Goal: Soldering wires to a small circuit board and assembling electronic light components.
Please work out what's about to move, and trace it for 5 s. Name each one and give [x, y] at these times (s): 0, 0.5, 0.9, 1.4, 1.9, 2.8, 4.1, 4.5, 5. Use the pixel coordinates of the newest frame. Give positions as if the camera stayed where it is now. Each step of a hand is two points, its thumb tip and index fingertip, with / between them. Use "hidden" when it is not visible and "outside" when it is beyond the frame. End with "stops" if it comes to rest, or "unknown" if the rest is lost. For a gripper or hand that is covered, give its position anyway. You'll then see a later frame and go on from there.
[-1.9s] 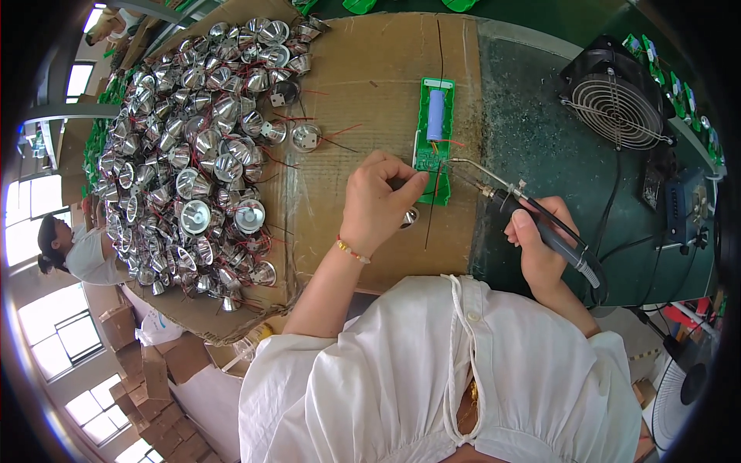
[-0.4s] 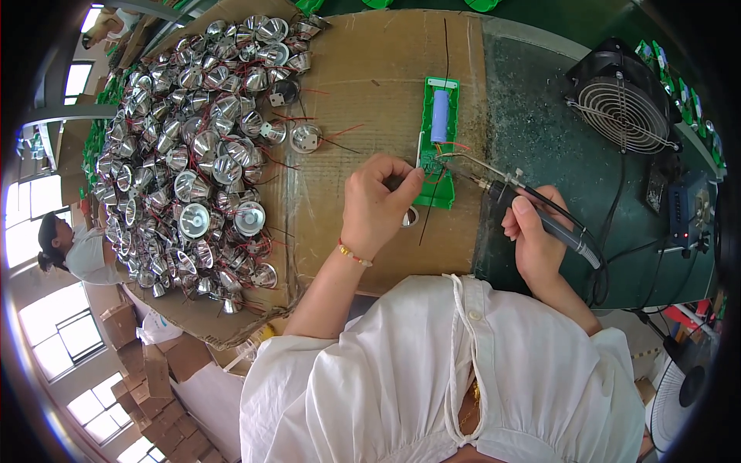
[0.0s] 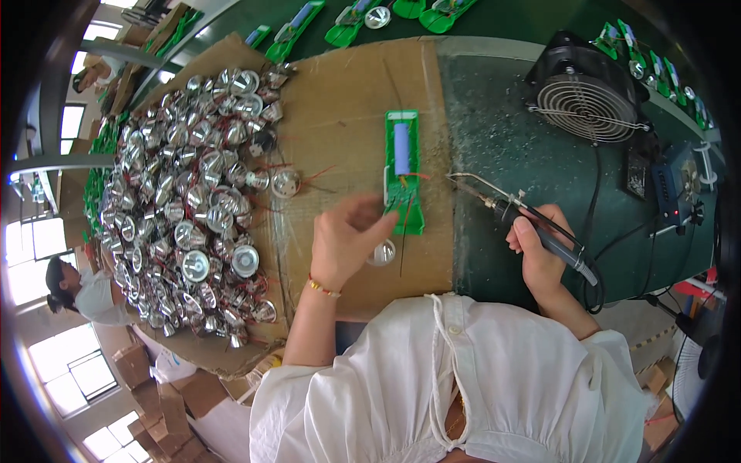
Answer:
soldering iron with solder feeder: [535, 231] [552, 239] [548, 244] [548, 219] [557, 230] [503, 250] [507, 248] [506, 247] [499, 242]
green lamp housing with battery: [446, 12] [446, 12] [454, 10] [411, 183] stops
left hand: [387, 214]/[378, 209] [483, 22]/[468, 12] [461, 25]/outside [385, 202]/[358, 162] [322, 175]/[319, 180] [396, 218]/[388, 220] stops
right hand: [517, 218]/[523, 215] [528, 226]/[535, 222] [522, 236]/[532, 229] [543, 213]/[546, 208] [543, 220]/[546, 213] [479, 241]/[486, 236] [484, 238]/[492, 232] [485, 236]/[490, 230] [476, 232]/[481, 228]

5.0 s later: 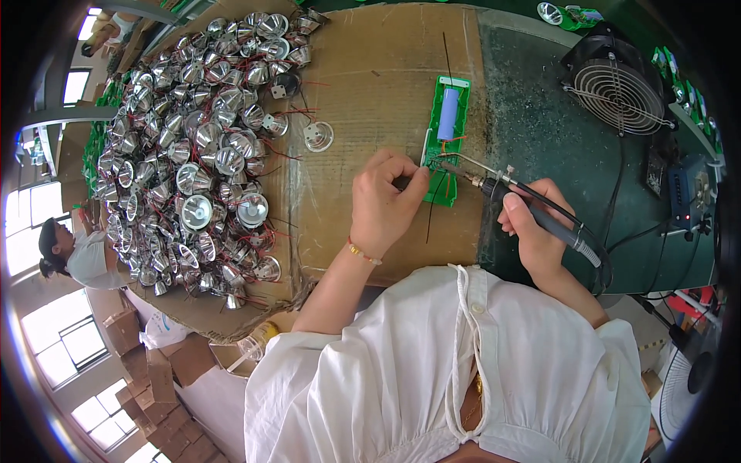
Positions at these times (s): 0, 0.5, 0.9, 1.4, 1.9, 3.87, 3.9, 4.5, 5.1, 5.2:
soldering iron with solder feeder: [533, 210] [558, 207] [569, 202] [566, 216] [567, 211] [523, 223] [522, 223] [528, 219] [531, 226] [530, 225]
green lamp housing with battery: [446, 140] [446, 140] [437, 79] outside outside stops
green lamp housing with battery: outside outside outside outside [447, 49] [426, 152] stops
silver reflector cup with wires: hidden hidden [442, 156] [472, 50] outside stops
left hand: [422, 170]/[414, 176] [424, 170]/[415, 176] [404, 120]/[404, 133] outside [443, 101]/[409, 79] [406, 184]/[400, 188] [407, 183]/[401, 189] [407, 181]/[400, 188] [404, 182]/[402, 184] [414, 186]/[408, 187]
right hand: [511, 195]/[514, 193] [549, 194]/[551, 189] [561, 190]/[564, 187] [544, 205]/[556, 199] [550, 197]/[556, 193] [497, 212]/[508, 206] [496, 211]/[507, 205] [504, 206]/[511, 201] [505, 213]/[513, 206] [505, 213]/[512, 206]

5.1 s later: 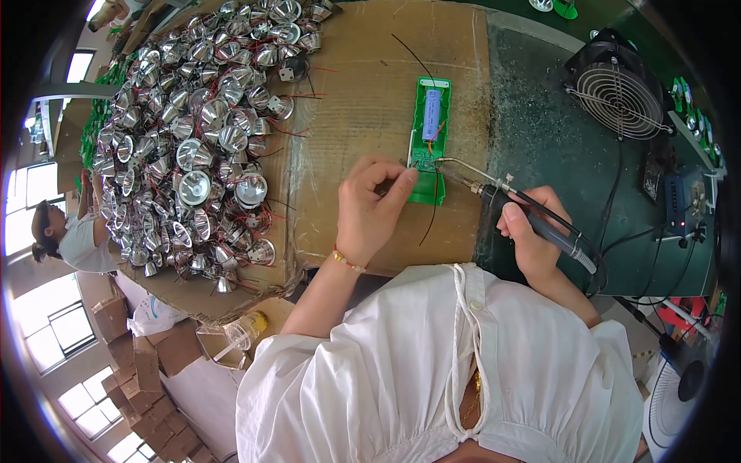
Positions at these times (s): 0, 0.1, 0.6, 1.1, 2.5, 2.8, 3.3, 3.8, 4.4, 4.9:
soldering iron with solder feeder: [530, 219] [529, 218] [528, 216] [556, 222] [557, 223] [562, 224] [562, 214] [560, 203] [566, 204] [568, 199]
green lamp housing with battery: hidden hidden hidden hidden outside [447, 39] [444, 100] stops
silver reflector cup with wires: hidden hidden hidden hidden hidden hidden [329, 14] [344, 58] [366, 62] [366, 62]
left hand: [406, 169]/[404, 172] [415, 174]/[409, 175] [419, 174]/[410, 177] [414, 170]/[404, 173] outside [415, 68]/[397, 79] [338, 18]/[317, 9] [348, 62]/[332, 51] [360, 113]/[349, 107] [371, 154]/[365, 142]
right hand: [505, 204]/[513, 199] [505, 205]/[512, 199] [506, 205]/[512, 201] [542, 207]/[546, 203] [539, 212]/[547, 212] [542, 210]/[547, 208] [543, 201]/[548, 200] [549, 188]/[550, 188] [549, 186]/[551, 187] [553, 181]/[554, 185]

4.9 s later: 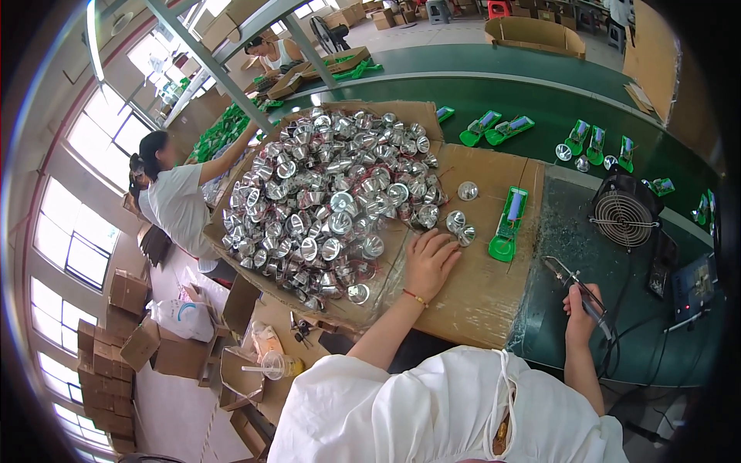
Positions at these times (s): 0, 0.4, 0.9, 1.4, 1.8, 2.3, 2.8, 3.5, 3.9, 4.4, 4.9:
soldering iron with solder feeder: [585, 297] [584, 295] [589, 292] [597, 287] [601, 288] [601, 289] [589, 302] [573, 288] [562, 281] [570, 272] [568, 275]
silver reflector cup with wires: [465, 235] [465, 235] [465, 235] [468, 234] [473, 237] [472, 234] [457, 233] [476, 264] [484, 268] stops
left hand: [456, 252]/[454, 242] [458, 251]/[455, 238] [465, 253]/[461, 236] [474, 251]/[469, 222] [480, 255]/[479, 245] [473, 252]/[471, 244] [450, 233]/[448, 228] [485, 246]/[481, 248] [497, 249]/[491, 250] [496, 247]/[489, 250] [486, 242]/[474, 231]
right hand: [574, 284]/[575, 288] [574, 281]/[575, 285] [583, 281]/[582, 287] [594, 285]/[592, 283] [593, 285]/[601, 274] [594, 279]/[600, 269] [584, 292]/[583, 286] [559, 277]/[563, 273] [546, 270]/[550, 267] [556, 261]/[557, 260] unknown

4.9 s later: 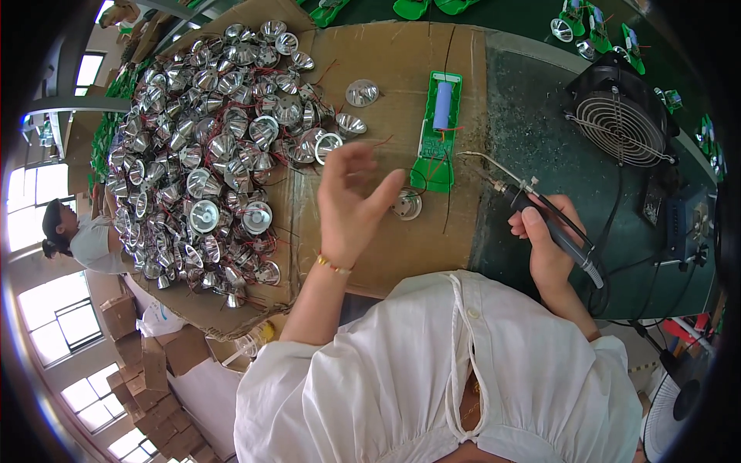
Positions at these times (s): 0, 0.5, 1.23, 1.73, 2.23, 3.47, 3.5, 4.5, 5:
soldering iron with solder feeder: [542, 217] [540, 222] [531, 207] [547, 206] [569, 229] [575, 218] [576, 219] [581, 221] [536, 238]
green lamp housing with battery: [438, 131] [438, 131] [438, 131] [438, 131] [486, 95] [575, 23] stops
silver reflector cup with wires: [406, 205] hidden hidden hidden [480, 157] [543, 27] stops
silver reflector cup with wires: [329, 148] [329, 148] [329, 148] [329, 148] [329, 148] [329, 148] [329, 148] [329, 148] [381, 224]
silver reflector cup with wires: [361, 93] [361, 93] [361, 93] [361, 93] [361, 93] [361, 93] [361, 93] [379, 146] hidden
left hand: [405, 171]/[384, 155] [425, 179]/[419, 171] [430, 167]/[419, 171] [428, 165]/[416, 171] [442, 131]/[433, 136] [347, 100]/[334, 89] [353, 97]/[340, 85] [355, 175]/[367, 160] [393, 161]/[392, 157]

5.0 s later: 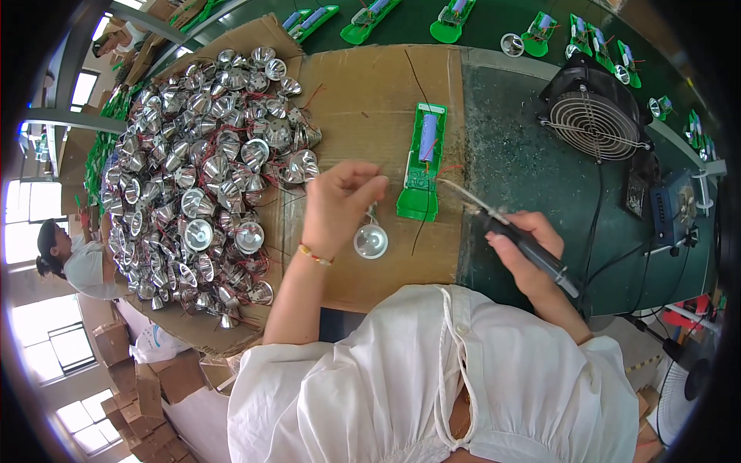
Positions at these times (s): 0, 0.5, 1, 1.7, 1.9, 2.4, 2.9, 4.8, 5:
soldering iron with solder feeder: [521, 242] [510, 230] [521, 228] [521, 237] [522, 238] [516, 237] [539, 245] [552, 218] [552, 223]
silver reflector cup with wires: [370, 241] hidden hidden hidden hidden hidden hidden [368, 267] hidden
left hand: [379, 179]/[378, 176] [408, 193]/[399, 198] [408, 193]/[399, 198] [410, 215]/[407, 202] [408, 219]/[405, 211] [414, 196]/[406, 197] [408, 202]/[396, 207] [390, 263]/[373, 234] [371, 245]/[367, 240]
right hand: [502, 233]/[508, 220] [483, 218]/[488, 211] [500, 216]/[502, 210] [499, 225]/[501, 218] [501, 227]/[503, 219] [491, 225]/[495, 217] [517, 227]/[518, 222] [532, 203]/[536, 204] [535, 206]/[537, 207]

